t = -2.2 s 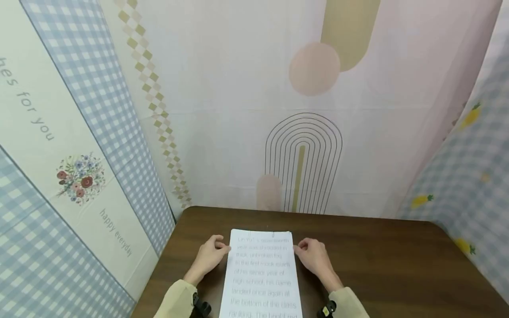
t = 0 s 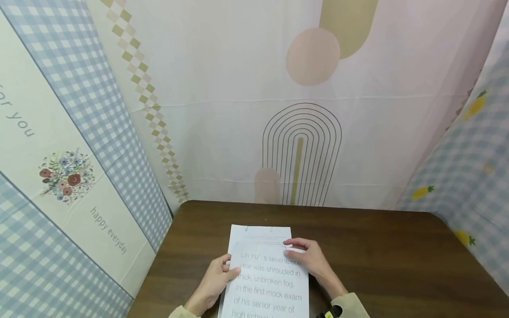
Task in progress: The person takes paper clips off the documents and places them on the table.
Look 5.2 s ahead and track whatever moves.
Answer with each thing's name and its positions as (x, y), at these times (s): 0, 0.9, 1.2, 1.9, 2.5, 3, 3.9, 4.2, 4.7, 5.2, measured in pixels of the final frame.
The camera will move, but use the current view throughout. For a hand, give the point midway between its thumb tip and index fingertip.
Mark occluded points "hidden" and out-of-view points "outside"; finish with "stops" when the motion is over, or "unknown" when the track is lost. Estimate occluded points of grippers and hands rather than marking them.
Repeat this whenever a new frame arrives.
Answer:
large-print document: (266, 290) (266, 295) (269, 295) (271, 297) (272, 299) (271, 302) (271, 301) (271, 302) (267, 304) (264, 302)
green paper clip: (286, 247) (286, 252) (286, 252) (289, 254) (291, 255) (291, 257) (291, 257) (292, 256) (300, 252) (307, 253)
left hand: (243, 264) (248, 272) (249, 275) (250, 275) (251, 276) (250, 277) (250, 278) (250, 278) (247, 279) (244, 278)
right hand: (286, 248) (285, 253) (286, 253) (289, 255) (291, 256) (292, 258) (292, 258) (293, 257) (300, 252) (308, 252)

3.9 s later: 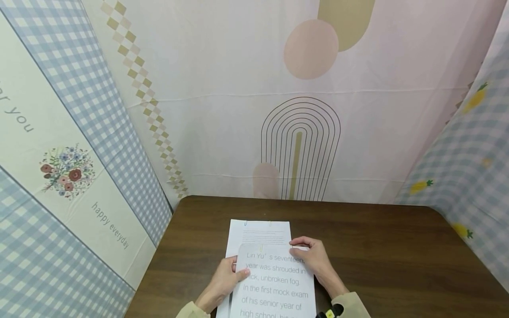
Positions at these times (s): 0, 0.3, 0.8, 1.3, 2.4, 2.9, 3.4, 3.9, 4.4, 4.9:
green paper clip: (291, 246) (292, 246) (299, 242) (306, 242) (306, 243) (307, 240) hidden hidden hidden hidden
right hand: (292, 248) (293, 247) (299, 242) (307, 241) (308, 243) (309, 241) (310, 236) (303, 232) (287, 238) (272, 245)

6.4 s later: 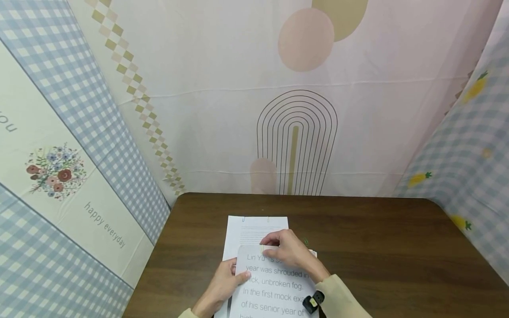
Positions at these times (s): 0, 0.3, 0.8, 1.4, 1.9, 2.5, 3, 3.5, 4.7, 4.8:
yellow paper clip: (262, 247) (262, 248) (263, 246) (266, 243) (268, 242) (270, 239) (275, 235) (288, 231) (314, 238) (314, 238)
right hand: (264, 250) (262, 250) (262, 249) (265, 247) (267, 245) (269, 241) (275, 236) (289, 232) (315, 239) (314, 239)

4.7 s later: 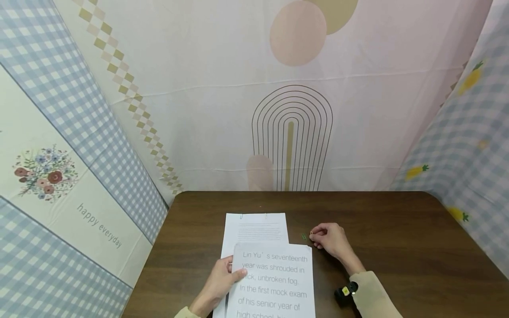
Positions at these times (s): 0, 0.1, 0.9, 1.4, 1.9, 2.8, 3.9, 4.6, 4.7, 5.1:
large-print document: (270, 289) (270, 289) (271, 287) (271, 286) (267, 284) (252, 281) (250, 277) (248, 276) (249, 276) (245, 272)
small-print document: (255, 229) (255, 229) (255, 229) (255, 229) (255, 229) (255, 229) (254, 222) (254, 221) (256, 220) (285, 246)
left hand: (249, 267) (249, 268) (249, 266) (249, 266) (245, 265) (229, 262) (226, 260) (225, 259) (225, 259) (221, 254)
right hand: (312, 235) (312, 236) (313, 235) (314, 235) (310, 227) (284, 218) (282, 217) (281, 221) (282, 220) (299, 213)

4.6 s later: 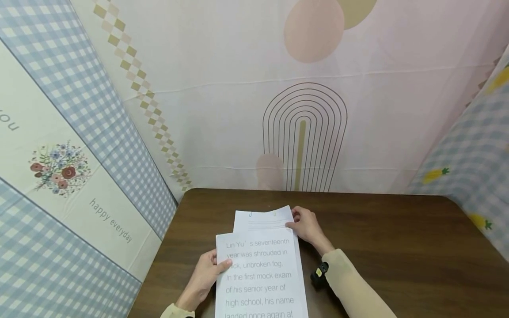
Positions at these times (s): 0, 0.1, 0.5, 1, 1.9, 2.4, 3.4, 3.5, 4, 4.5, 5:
large-print document: (257, 275) (257, 275) (252, 273) (251, 268) (244, 258) (246, 262) (256, 253) (257, 252) (243, 248) stops
small-print document: (264, 220) (267, 219) (297, 246) (319, 249) (356, 260) (342, 265) (338, 266) (337, 266) (323, 261) (309, 262) (293, 269)
left hand: (234, 257) (233, 257) (230, 252) (228, 245) (233, 226) (239, 223) (236, 221) (236, 221) (235, 220) (243, 216) (258, 238)
right hand: (290, 220) (291, 219) (309, 212) (347, 212) (393, 226) (381, 231) (375, 232) (374, 232) (356, 227) (340, 227) (324, 234)

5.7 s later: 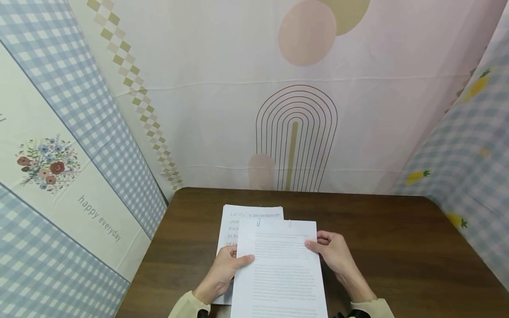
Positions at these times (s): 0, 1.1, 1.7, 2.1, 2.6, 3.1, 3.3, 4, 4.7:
small-print document: (279, 276) (277, 280) (277, 281) (277, 281) (277, 282) (276, 283) (277, 283) (278, 283) (271, 285)
yellow paper clip: (289, 223) (294, 232) (292, 232) (293, 233) (294, 233) (294, 233) (296, 233) (298, 232) (310, 227)
left hand: (256, 254) (256, 262) (255, 264) (255, 265) (256, 265) (255, 264) (256, 265) (257, 265) (251, 265)
right hand: (308, 239) (294, 233) (292, 233) (292, 233) (293, 235) (295, 234) (295, 234) (298, 233) (310, 227)

